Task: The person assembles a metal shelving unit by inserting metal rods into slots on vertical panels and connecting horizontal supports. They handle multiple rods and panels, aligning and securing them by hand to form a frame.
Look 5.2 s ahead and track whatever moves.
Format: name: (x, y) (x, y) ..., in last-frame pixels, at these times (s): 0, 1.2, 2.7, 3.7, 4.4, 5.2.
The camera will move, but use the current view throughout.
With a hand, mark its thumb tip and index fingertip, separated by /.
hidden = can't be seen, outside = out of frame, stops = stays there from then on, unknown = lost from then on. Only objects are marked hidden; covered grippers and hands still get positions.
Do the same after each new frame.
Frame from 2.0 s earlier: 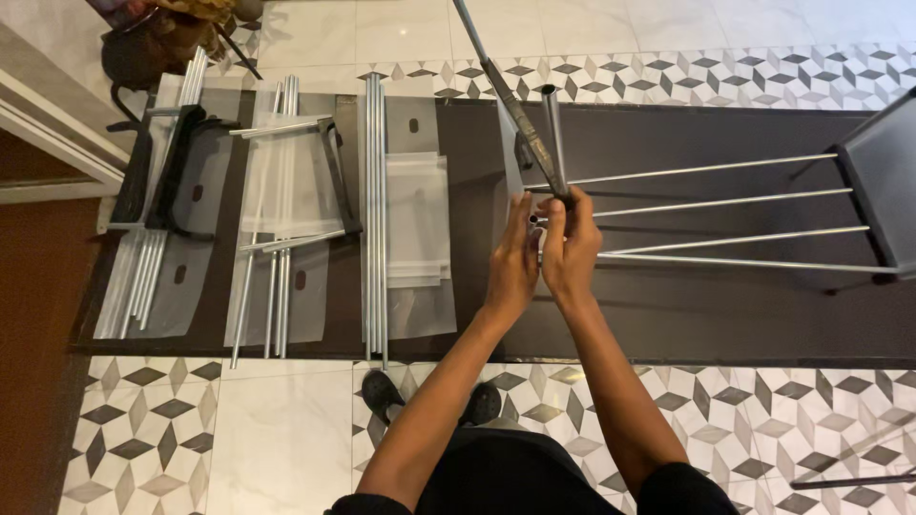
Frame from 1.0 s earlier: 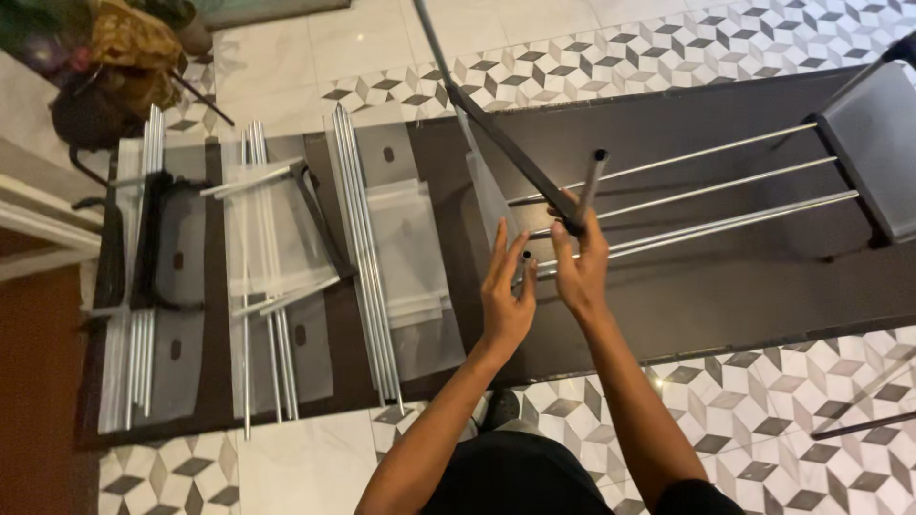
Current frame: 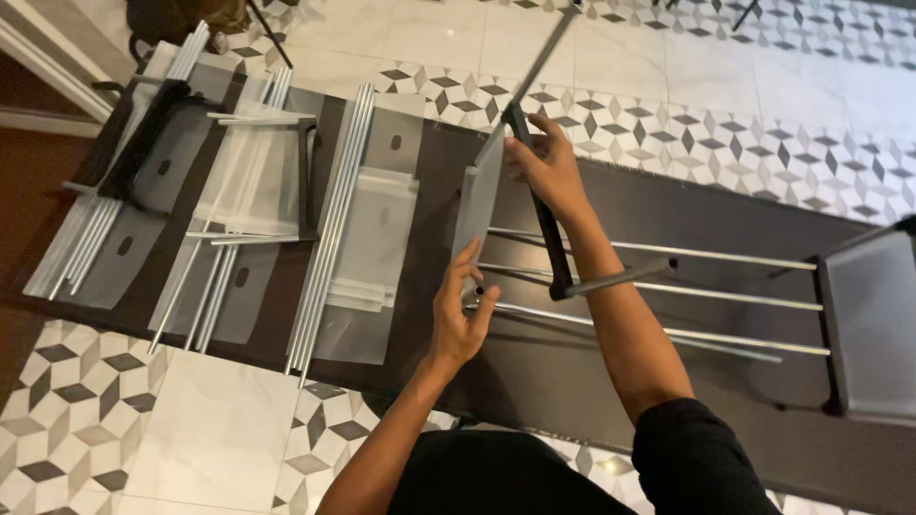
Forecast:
black bracket with two metal tubes: (541, 207) (549, 213) (548, 208) (586, 182) (582, 208) (525, 208)
translucent side panel frame with one rod: (479, 207) (490, 233) (493, 244) (503, 250) (494, 240) (487, 241)
left hand: (495, 288)/(481, 272) (504, 135)/(518, 125) (505, 137)/(521, 143) (516, 146)/(530, 149) (521, 146)/(517, 121) (579, 345)/(557, 286)
right hand: (512, 142)/(529, 119) (509, 110)/(519, 119) (511, 103)/(515, 124) (560, 54)/(556, 78) (573, 79)/(557, 103) (492, 86)/(491, 110)

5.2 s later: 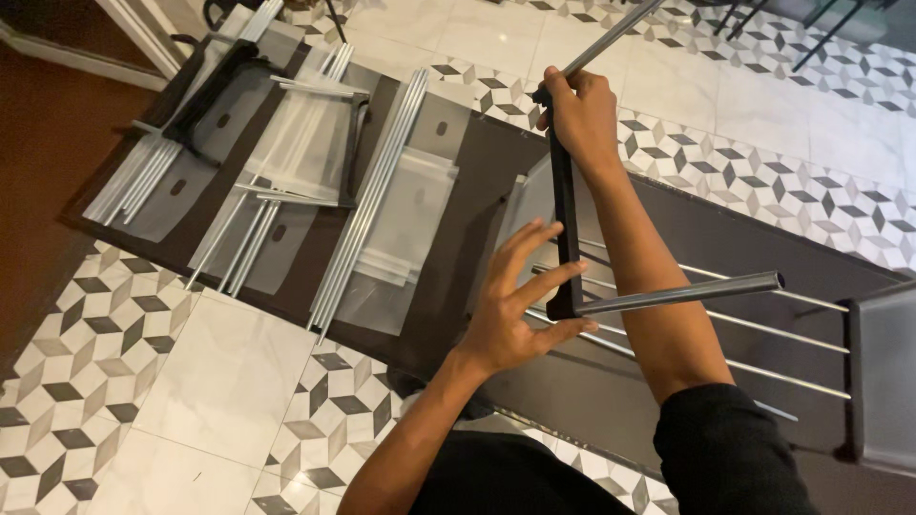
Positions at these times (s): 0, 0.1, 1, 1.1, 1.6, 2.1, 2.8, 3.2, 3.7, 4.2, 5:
black bracket with two metal tubes: (563, 197) (555, 199) (446, 176) (438, 169) (410, 161) (426, 188) (433, 202) (437, 202) (428, 207) stops
left hand: (597, 329)/(585, 268) (588, 332)/(580, 276) (388, 239)/(389, 212) (386, 230)/(390, 205) (378, 217)/(378, 193) (361, 227)/(308, 193) (362, 243)/(338, 218) (366, 248)/(335, 215) (406, 255)/(390, 210) (546, 356)/(551, 311) (763, 499)/(781, 459)
right hand: (551, 70)/(545, 96) (540, 73)/(539, 98) (441, 120)/(452, 119) (433, 125)/(448, 117) (409, 168)/(431, 154) (424, 201)/(448, 182) (427, 216)/(447, 203) (426, 219)/(443, 205) (415, 236)/(434, 211) (587, 364)/(607, 342) (804, 508)/(819, 491)

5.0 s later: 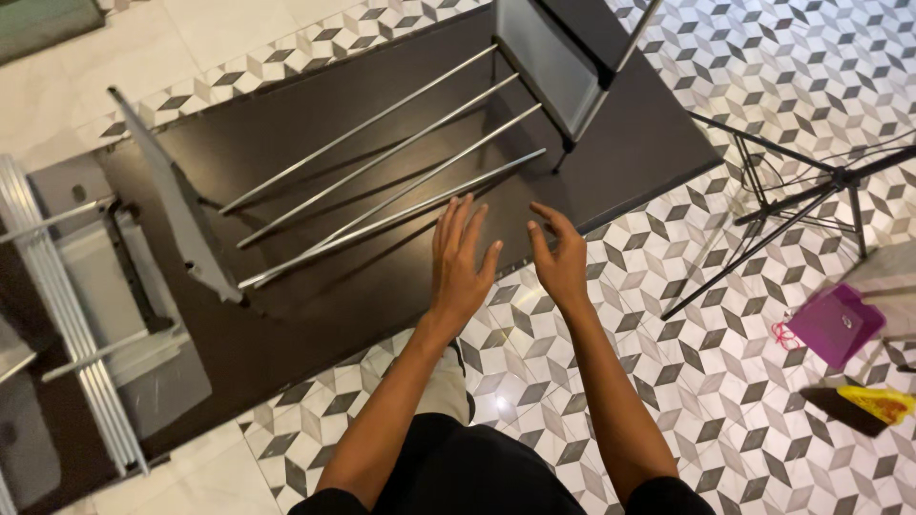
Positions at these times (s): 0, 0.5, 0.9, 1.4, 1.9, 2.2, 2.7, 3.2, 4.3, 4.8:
translucent side panel frame with black top bracket, tubes and three rods: (551, 64) (551, 64) (517, 52) (518, 46) (529, 38) (525, 40) (525, 41) (522, 46) (529, 56) (525, 61)
left hand: (498, 244)/(483, 206) (536, 143)/(530, 103) (591, 95)/(586, 43) (604, 73)/(600, 45) (603, 58)/(580, 37) (613, 53)/(613, 38) (620, 48)/(618, 43) (625, 49)/(624, 47) (627, 68)/(606, 26) (615, 73)/(577, 46)
right hand: (532, 223)/(534, 202) (578, 141)/(584, 123) (587, 110)/(588, 94) (590, 99)/(586, 80) (596, 81)/(587, 76) (595, 78)/(585, 73) (593, 77)/(584, 75) (592, 86)/(579, 91) (585, 110)/(596, 84) (576, 122)/(578, 107)

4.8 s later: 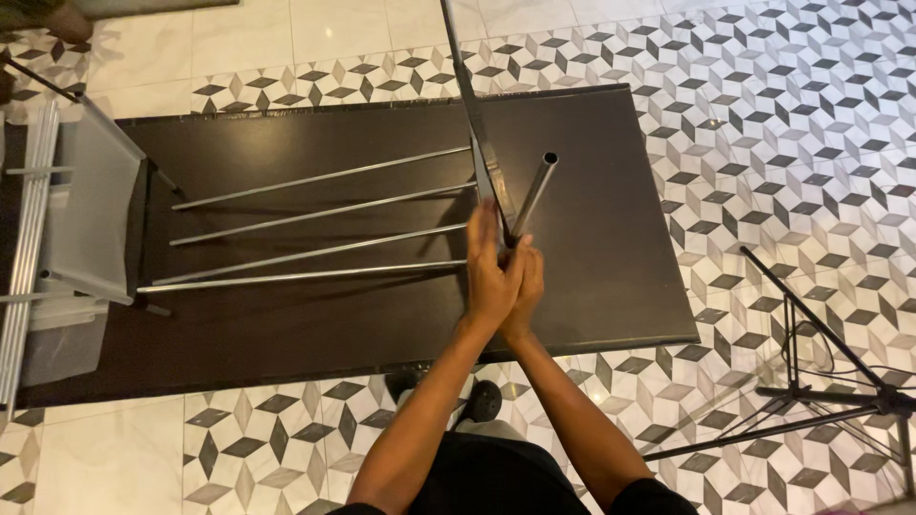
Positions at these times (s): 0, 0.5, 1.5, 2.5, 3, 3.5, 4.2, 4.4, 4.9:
translucent side panel frame with black top bracket, tubes and three rods: (488, 172) (482, 176) (488, 153) (489, 142) (490, 139) (490, 142) (492, 134) (491, 134) (492, 156)
left hand: (528, 237)/(490, 199) (515, 253)/(507, 220) (493, 239)/(478, 216) (466, 235)/(452, 216) (462, 239)/(453, 224) (460, 244)/(445, 229) (464, 241)/(451, 230) (466, 241)/(448, 226) (462, 253)/(438, 221)
right hand: (502, 259)/(511, 244) (517, 258)/(517, 243) (500, 221)/(487, 214) (465, 225)/(467, 213) (468, 237)/(464, 230) (460, 239)/(464, 232) (465, 235)/(462, 231) (463, 237)/(465, 233) (485, 241)/(480, 210)

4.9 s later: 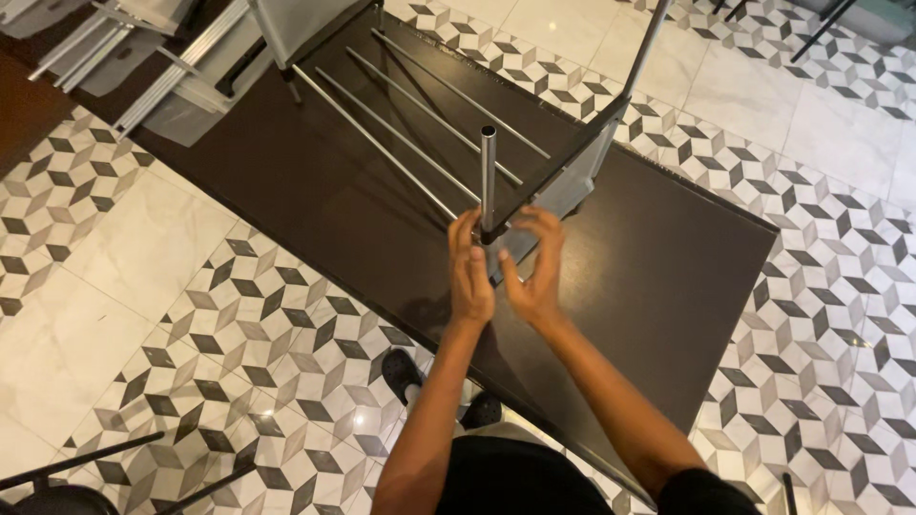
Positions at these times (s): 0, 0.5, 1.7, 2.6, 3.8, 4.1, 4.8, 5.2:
translucent side panel frame with black top bracket, tubes and three rods: (555, 189) (549, 195) (550, 204) (549, 220) (496, 243) (487, 238) (468, 229) (479, 223)
left hand: (474, 248)/(478, 212) (467, 216)/(488, 197) (458, 218)/(475, 234) (460, 235)/(485, 225) (575, 163)/(552, 151) (569, 163)/(557, 148) (568, 157)/(549, 139) (576, 153)/(560, 134)
right hand: (502, 253)/(516, 225) (473, 248)/(480, 231) (469, 255)/(476, 243) (470, 277)/(483, 243) (558, 174)/(552, 163) (558, 174)/(546, 168) (555, 170)/(546, 168) (563, 160)/(546, 162)

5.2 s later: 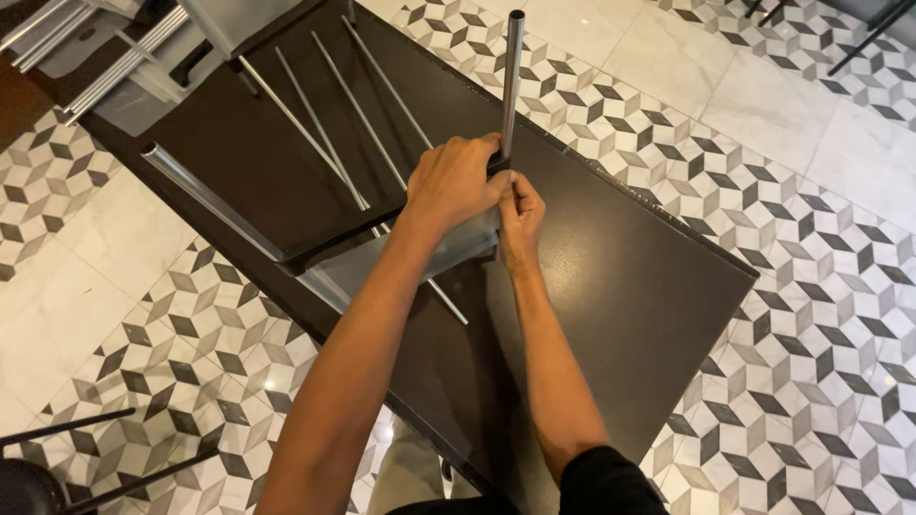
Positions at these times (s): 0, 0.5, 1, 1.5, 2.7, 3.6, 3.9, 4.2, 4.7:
translucent side panel frame with black top bracket, tubes and three rods: (394, 250) (403, 251) (412, 268) (421, 253) (404, 253) (403, 245) (403, 237) (407, 240) (398, 249)
left hand: (507, 178)/(494, 155) (540, 148)/(517, 136) (523, 184)/(502, 147) (350, 265)/(274, 265) (359, 269)/(369, 238) (374, 226)/(395, 221) (367, 228)/(389, 220) (366, 229)/(389, 223) (368, 263)/(379, 227)
right hand: (504, 180)/(490, 180) (509, 184)/(500, 183) (514, 188)/(503, 183) (498, 211)/(504, 198) (366, 280)/(366, 268) (355, 276)/(352, 263) (357, 275)/(356, 265) (363, 277)/(360, 274) (359, 284)/(364, 276)

